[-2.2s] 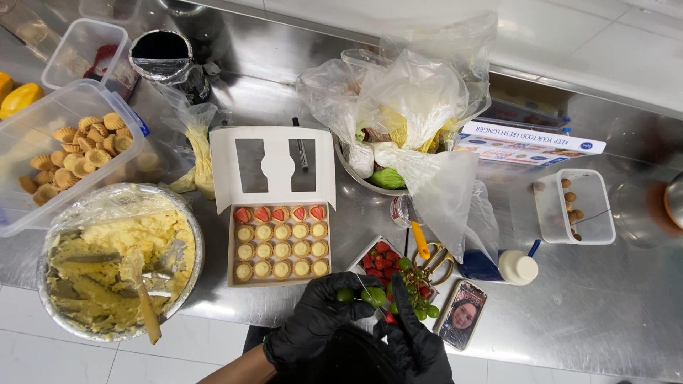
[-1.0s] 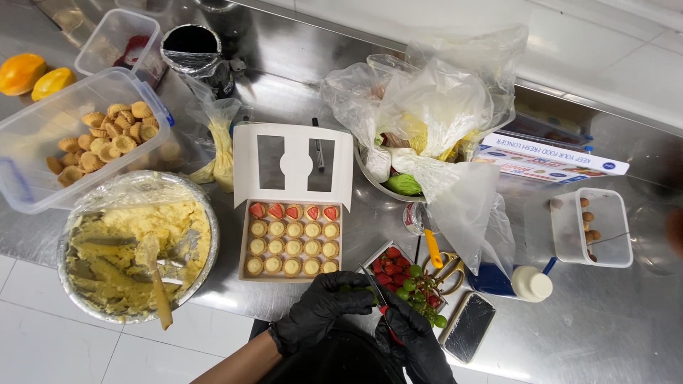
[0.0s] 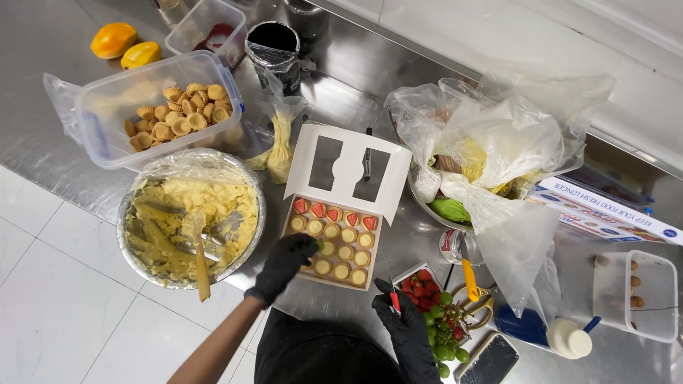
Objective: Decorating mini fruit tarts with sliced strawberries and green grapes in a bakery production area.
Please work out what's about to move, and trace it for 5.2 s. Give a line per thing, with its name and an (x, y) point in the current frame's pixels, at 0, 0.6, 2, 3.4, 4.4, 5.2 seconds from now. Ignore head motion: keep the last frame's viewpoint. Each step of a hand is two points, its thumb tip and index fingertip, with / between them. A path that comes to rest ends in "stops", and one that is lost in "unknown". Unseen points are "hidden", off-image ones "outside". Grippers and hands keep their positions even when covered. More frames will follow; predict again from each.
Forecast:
red-handled paring knife: (394, 295) (402, 295) (404, 301) (403, 323) (403, 312) (406, 323)
green grape half: (319, 244) hidden hidden (306, 218) stops
green grape half: hidden hidden hidden (391, 289) (395, 301) (313, 224)
green grape half: hidden hidden hidden (358, 282) (368, 298) (298, 221)
left hand: (317, 251)/(319, 246) (301, 214)/(296, 211) (309, 223)/(308, 219) (384, 302)/(388, 284) (387, 316)/(398, 281) (320, 231)/(320, 220)
right hand: (377, 307)/(379, 284) (389, 307)/(388, 289) (392, 312)/(392, 296) (409, 339)/(424, 298) (403, 335)/(412, 293) (407, 345)/(413, 303)

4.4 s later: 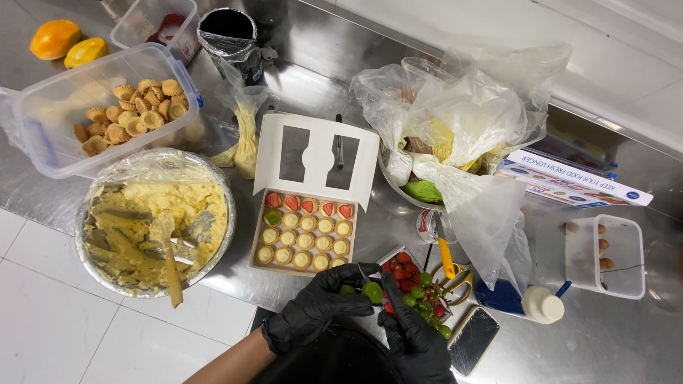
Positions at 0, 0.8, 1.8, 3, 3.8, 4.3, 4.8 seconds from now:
green grape half: (371, 291) (288, 220) (294, 215) stops
green grape half: (347, 290) (273, 219) hidden (367, 266) (371, 267) (371, 273) (380, 286)
green grape half: hidden hidden hidden (363, 265) (367, 267) (367, 273) (373, 285)
left hand: (367, 306)/(375, 270) (295, 227)/(295, 215) (292, 218)/(294, 206) (366, 278)/(371, 254) (371, 282)/(376, 256) (370, 290)/(376, 262) (372, 301)/(378, 272)
right hand: (385, 323)/(390, 280) (390, 332)/(393, 290) (386, 331)/(398, 291) (394, 318)/(398, 294) (392, 317)/(408, 281) (392, 318)/(405, 282) (391, 313)/(405, 276)

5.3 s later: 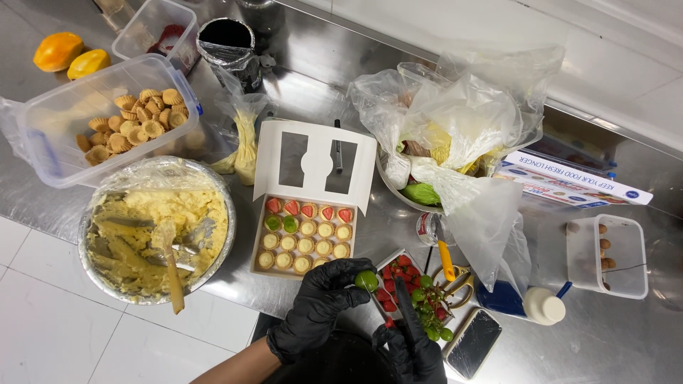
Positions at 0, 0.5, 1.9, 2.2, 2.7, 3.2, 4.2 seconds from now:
red-handled paring knife: (384, 316) (382, 313) (399, 303) (397, 303) (407, 297) stops
green grape half: (367, 281) (367, 285) (372, 292) (374, 301) (302, 229) (312, 226) hidden
left hand: (366, 298)/(367, 267) (365, 306)/(368, 274) (366, 296)/(375, 284) (365, 302)/(373, 296) (306, 233)/(302, 226) (313, 226)/(309, 219) (312, 230)/(314, 222)
right hand: (392, 331)/(404, 294) (389, 327)/(399, 291) (393, 320)/(392, 294) (384, 317)/(390, 296) (396, 313)/(396, 303) (400, 315)/(404, 295) (395, 317)/(400, 291)

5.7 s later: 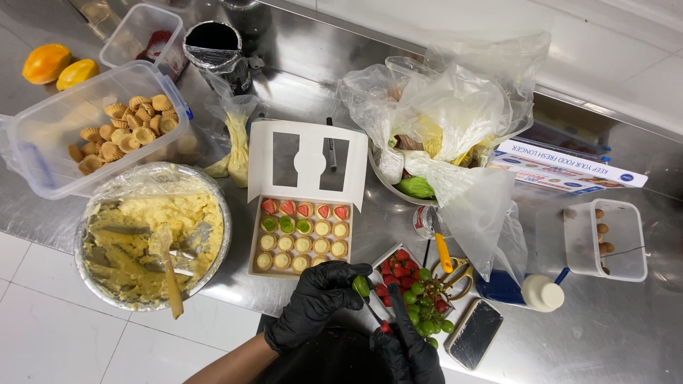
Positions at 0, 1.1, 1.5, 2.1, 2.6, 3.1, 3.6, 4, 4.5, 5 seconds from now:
red-handled paring knife: (380, 320) (380, 322) (378, 321) (378, 318) (372, 306) (377, 305) (392, 318) (392, 317) (400, 317) (479, 322)
green grape half: (361, 285) (368, 305) (365, 303) (364, 307) (363, 304) (366, 304) (323, 244) (322, 233) stops
left hand: (357, 298)/(366, 270) (362, 321)/(374, 289) (358, 318)/(370, 287) (366, 325)/(371, 281) (362, 319)/(368, 273) (359, 307)/(367, 289) (326, 259)/(329, 240) (324, 235)/(323, 226) (323, 231)/(323, 219) (336, 235)/(338, 222)
right hand: (384, 338)/(399, 299) (387, 341)/(397, 296) (383, 340)/(393, 295) (382, 334)/(392, 290) (380, 328)/(382, 295) (382, 329)/(388, 291) (391, 339)/(401, 295) (394, 337)/(408, 297) (399, 341)/(416, 304) (468, 338)/(474, 311)

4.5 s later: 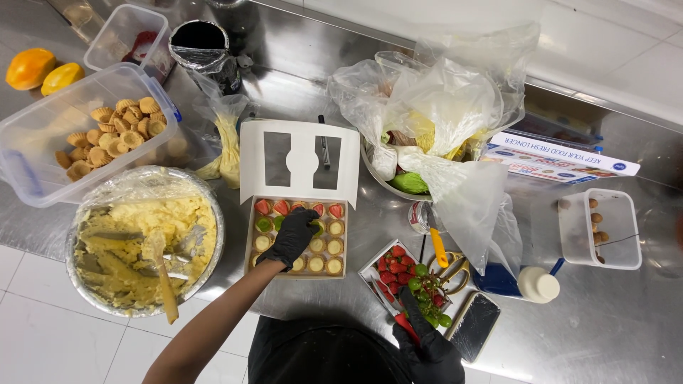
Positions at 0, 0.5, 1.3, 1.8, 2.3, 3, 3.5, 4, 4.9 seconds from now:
red-handled paring knife: (395, 313) (473, 314) (430, 307) (437, 309) (407, 310) (403, 320) (405, 317) (404, 321) (394, 328)
green grape: hidden hidden hidden hidden (391, 276) (394, 286) (397, 306) (395, 301) (389, 302)
left hand: (317, 228)/(316, 216) (329, 232)/(331, 219) (411, 288)/(409, 268) (396, 274)/(388, 268) (377, 271)/(389, 267) (386, 293)/(390, 276) (387, 308)/(389, 291) (387, 307)/(394, 286) (385, 311)/(390, 293)
right hand: (395, 336)/(410, 298) (463, 330)/(468, 304) (417, 310)/(437, 294) (423, 313)/(442, 296) (414, 327)/(418, 304) (413, 335)/(420, 298) (410, 329)/(422, 296) (409, 330)/(418, 297) (395, 341)/(411, 304)

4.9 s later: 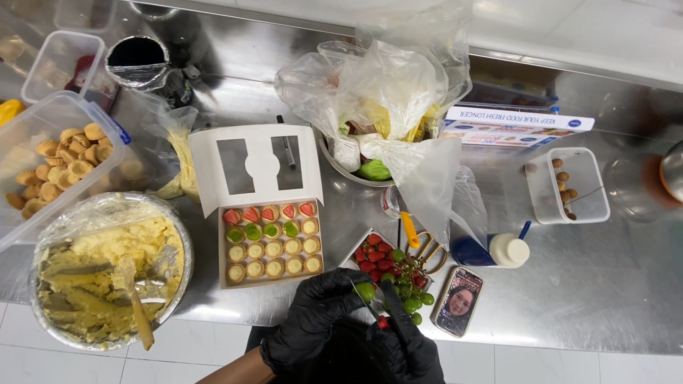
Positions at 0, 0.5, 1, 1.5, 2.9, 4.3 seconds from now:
red-handled paring knife: (378, 316) (386, 310) (397, 302) (405, 295) (376, 286) (492, 292)
green grape: (365, 291) (375, 295) (374, 278) hidden (315, 229) (309, 225)
left hand: (361, 300)/(366, 282) (369, 300)/(375, 287) (370, 284)/(373, 267) (384, 279)/(388, 260) (315, 232)/(313, 228) (320, 224)/(314, 218)
right hand: (381, 329)/(392, 290) (387, 324)/(394, 291) (401, 303)/(402, 281) (416, 294)/(406, 291) (371, 300)/(366, 287) (475, 305)/(495, 297)

